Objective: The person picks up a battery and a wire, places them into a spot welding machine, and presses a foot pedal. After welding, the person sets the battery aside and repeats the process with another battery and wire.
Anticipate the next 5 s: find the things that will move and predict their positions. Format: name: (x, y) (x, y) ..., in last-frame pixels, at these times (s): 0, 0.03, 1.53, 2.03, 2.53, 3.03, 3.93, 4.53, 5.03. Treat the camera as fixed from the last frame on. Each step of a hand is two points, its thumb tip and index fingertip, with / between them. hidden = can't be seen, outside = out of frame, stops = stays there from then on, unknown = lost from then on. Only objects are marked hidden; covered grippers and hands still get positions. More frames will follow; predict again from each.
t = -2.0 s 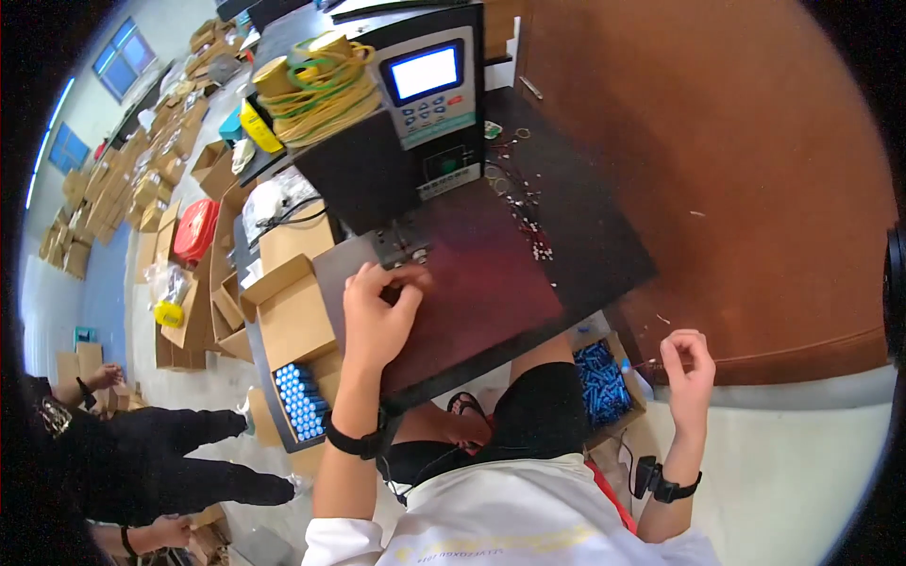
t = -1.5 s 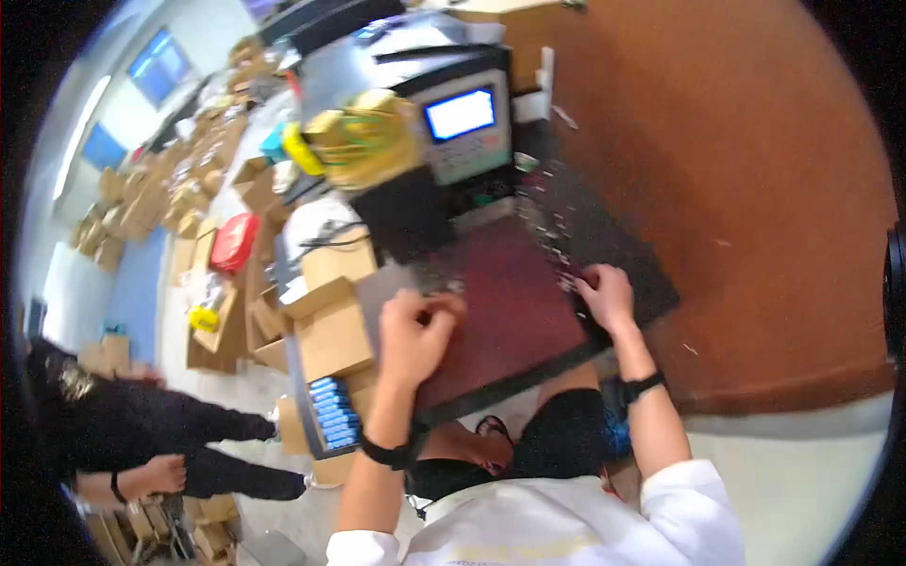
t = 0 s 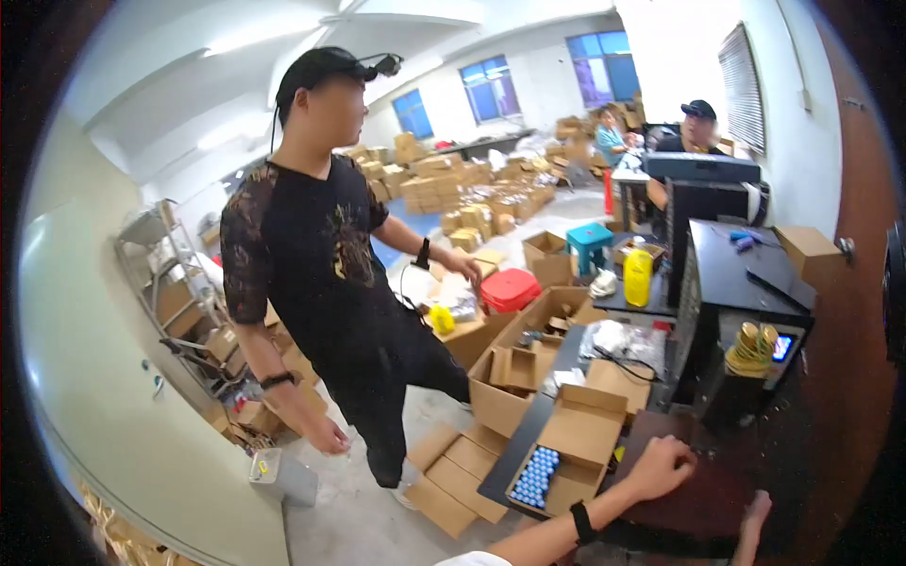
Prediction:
blue cylindrical battery: hidden hidden hidden hidden hidden hidden (573, 453) (652, 460) (687, 455)
red wire with metal tab: hidden hidden hidden hidden (679, 515) (716, 492) (733, 474) stops
red wire with metal tab: hidden hidden hidden hidden (711, 511) (733, 489) hidden hidden (741, 452)
left hand: (690, 465)/(691, 462) (691, 466)/(691, 463) (696, 491)/(702, 481) (700, 533)/(701, 529) (687, 524)/(691, 523) (586, 470)/(586, 462) (563, 456)/(567, 446) (639, 465)/(650, 453) (686, 466)/(679, 452)
right hand: (750, 497)/(752, 500) (752, 497)/(752, 501) (778, 517)/(783, 513) (700, 533)/(701, 529) (703, 527)/(701, 522) (728, 504)/(731, 497) (747, 484)/(748, 480) stops

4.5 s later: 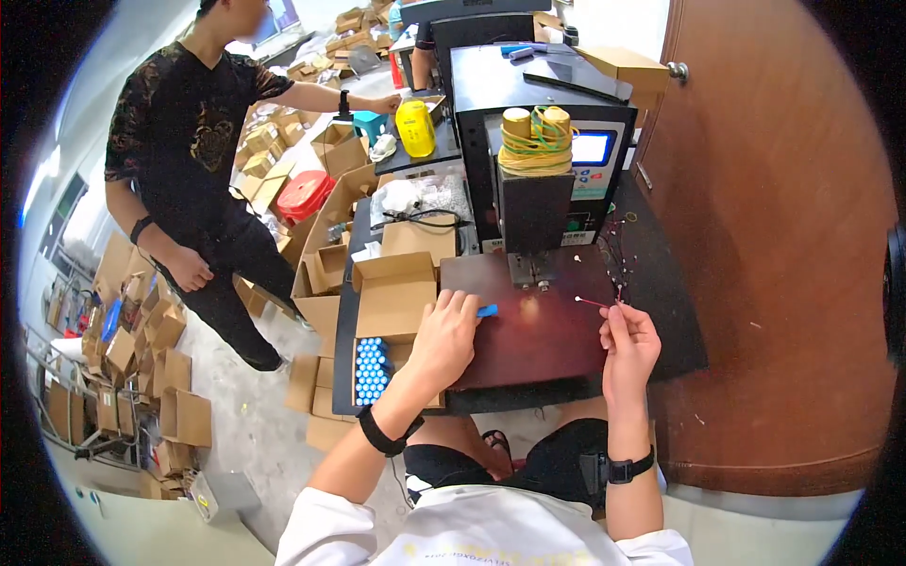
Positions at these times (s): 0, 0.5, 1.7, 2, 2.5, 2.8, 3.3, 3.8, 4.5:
blue cylindrical battery: (486, 311) (525, 294) stops
red wire with metal tab: (592, 303) (592, 302) (595, 303) (591, 305) (588, 309) (588, 308) (586, 304) (556, 294) (553, 293)
red wire with metal tab: hidden (592, 275) (592, 288) (583, 290) (577, 295) (576, 294) (586, 280) (575, 283) (570, 281)
left hand: (472, 322)/(479, 304) (529, 307)/(514, 293) (530, 306)/(518, 292) (530, 305)/(518, 292) (532, 306)/(517, 293) (531, 305)/(518, 293) (534, 305)/(510, 297) (530, 306)/(519, 299) (533, 304)/(520, 298)
right hand: (616, 310)/(616, 305) (615, 313)/(616, 308) (618, 317)/(619, 310) (614, 318)/(615, 311) (610, 321)/(613, 314) (611, 321)/(612, 313) (612, 314)/(612, 308) (574, 297)/(574, 294) (570, 297)/(570, 294)

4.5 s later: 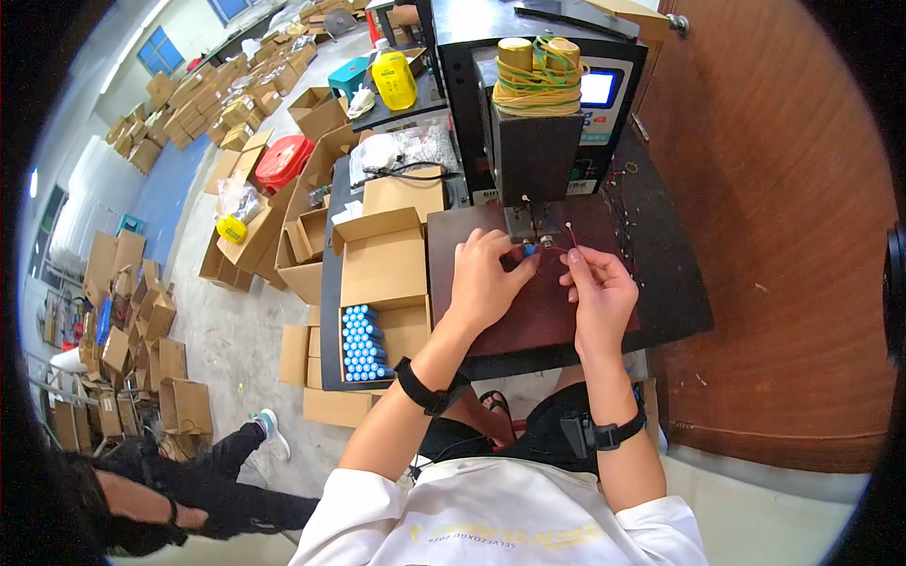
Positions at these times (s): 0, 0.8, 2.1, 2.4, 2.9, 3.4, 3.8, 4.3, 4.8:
blue cylindrical battery: (528, 250) (669, 419) hidden hidden hidden hidden hidden hidden hidden
blue cylindrical battery: hidden hidden (516, 255) (525, 252) (527, 249) (523, 252) (526, 251) (529, 250) (676, 383)
red wire with metal tab: (573, 236) hidden (596, 265) (592, 264) (597, 258) (550, 259) (543, 255) (547, 256) hidden
left hand: (533, 262)/(518, 256) (381, 322)/(375, 312) (520, 268)/(507, 253) (529, 265)/(510, 256) (531, 262)/(506, 251) (530, 264)/(514, 260) (529, 265)/(516, 261) (531, 266)/(517, 261) (507, 271)/(519, 257)
right hand: (575, 254)/(574, 251) (700, 412)/(699, 414) (605, 282)/(606, 281) (602, 280)/(604, 281) (605, 277)/(604, 278) (564, 271)/(566, 272) (553, 268)/(560, 267) (557, 268)/(562, 265) (697, 383)/(701, 384)

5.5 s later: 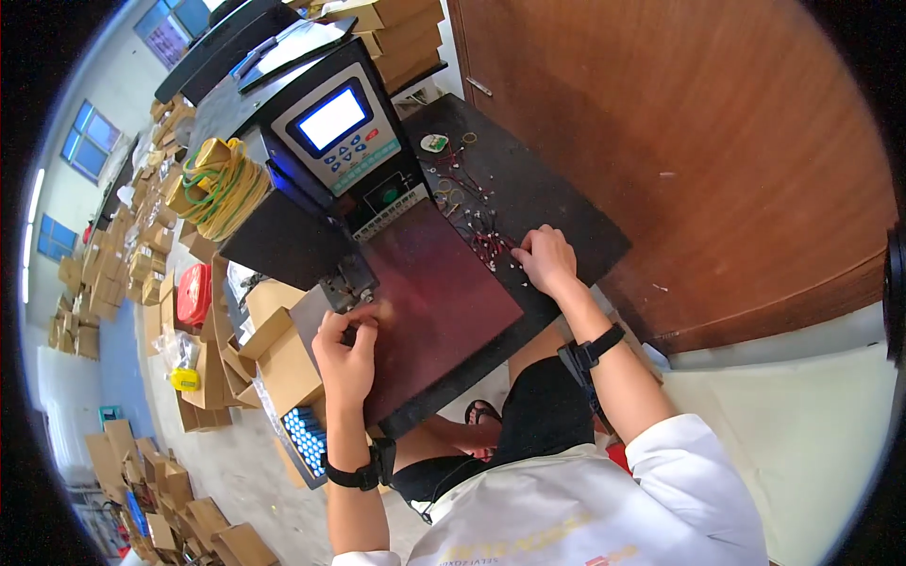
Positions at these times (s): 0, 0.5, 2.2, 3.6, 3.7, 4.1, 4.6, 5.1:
blue cylindrical battery: hidden hidden (339, 353) (383, 293) stops
red wire with metal tab: hidden (525, 241) (459, 280) (446, 271) (435, 271) (403, 291) stops
red wire with metal tab: hidden hidden hidden (536, 232) (528, 231) (482, 252) (476, 253) (470, 254)
left hand: (365, 324)/(368, 311) (366, 320)/(371, 309) (343, 362)/(330, 342) (391, 301)/(372, 302) (392, 304)/(374, 305) (391, 305)/(379, 314) (392, 303)/(381, 310) (397, 304)/(378, 305)
right hand: (516, 253)/(529, 248) (537, 248)/(543, 241) (480, 283)/(480, 276) (469, 273)/(468, 266) (461, 276)/(459, 269) (425, 293)/(425, 285) unknown

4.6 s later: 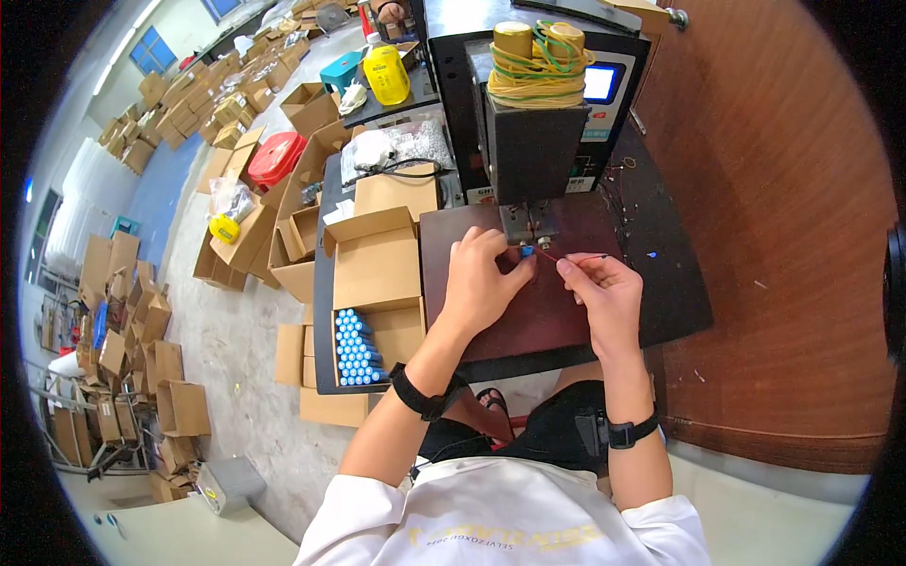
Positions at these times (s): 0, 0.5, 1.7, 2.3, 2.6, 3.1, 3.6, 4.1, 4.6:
blue cylindrical battery: hidden hidden hidden (462, 276) (514, 251) (524, 249) stops
red wire with metal tab: (631, 262) (625, 260) (667, 340) (580, 298) (569, 299) (567, 300) (574, 291) (547, 254) (544, 253)
left hand: (531, 262)/(514, 262) (534, 265)/(514, 257) (358, 322)/(354, 320) (450, 289)/(459, 265) (515, 264)/(502, 252) (524, 264)/(508, 259) (526, 264)/(509, 253) (528, 264)/(516, 258) (531, 264)/(521, 254)

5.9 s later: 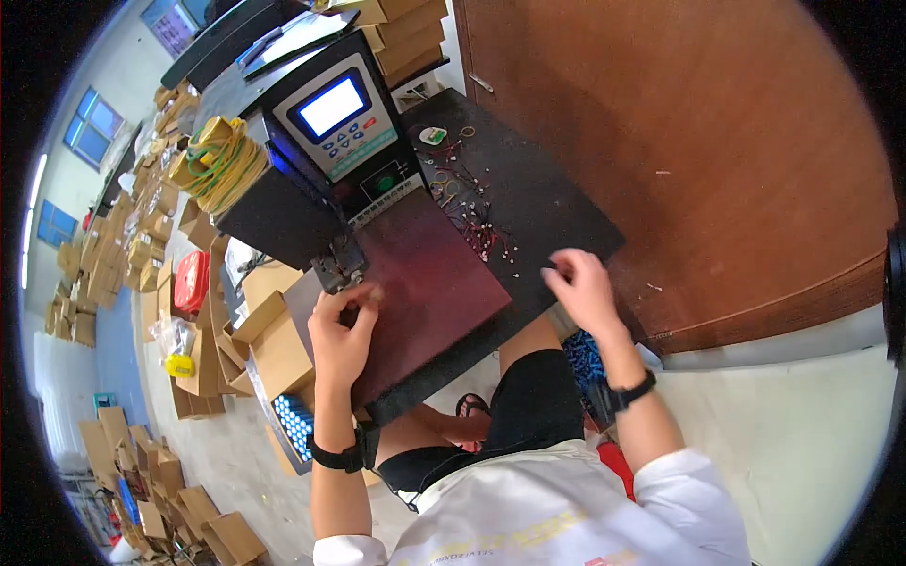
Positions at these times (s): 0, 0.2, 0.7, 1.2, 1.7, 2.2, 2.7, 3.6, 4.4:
blue cylindrical battery: hidden hidden hidden hidden hidden hidden hidden (291, 364) (373, 283)
red wire with metal tab: hidden hidden hidden hidden (503, 247) (517, 234) (522, 242) (431, 284) (433, 296)
left hand: (365, 305)/(365, 290) (369, 303)/(368, 289) (366, 302)/(367, 288) (369, 301)/(368, 287) (366, 301)/(367, 290) (370, 300)/(371, 286) (345, 322)/(346, 308) (294, 372)/(287, 373) (378, 296)/(365, 290)
right hand: (547, 273)/(555, 262) (507, 257)/(519, 242) (518, 255)/(526, 251) (522, 257)/(531, 253) (513, 253)/(520, 242) (529, 235)/(533, 232) (540, 249)/(545, 243) (457, 288)/(459, 281) (461, 307)/(462, 302)

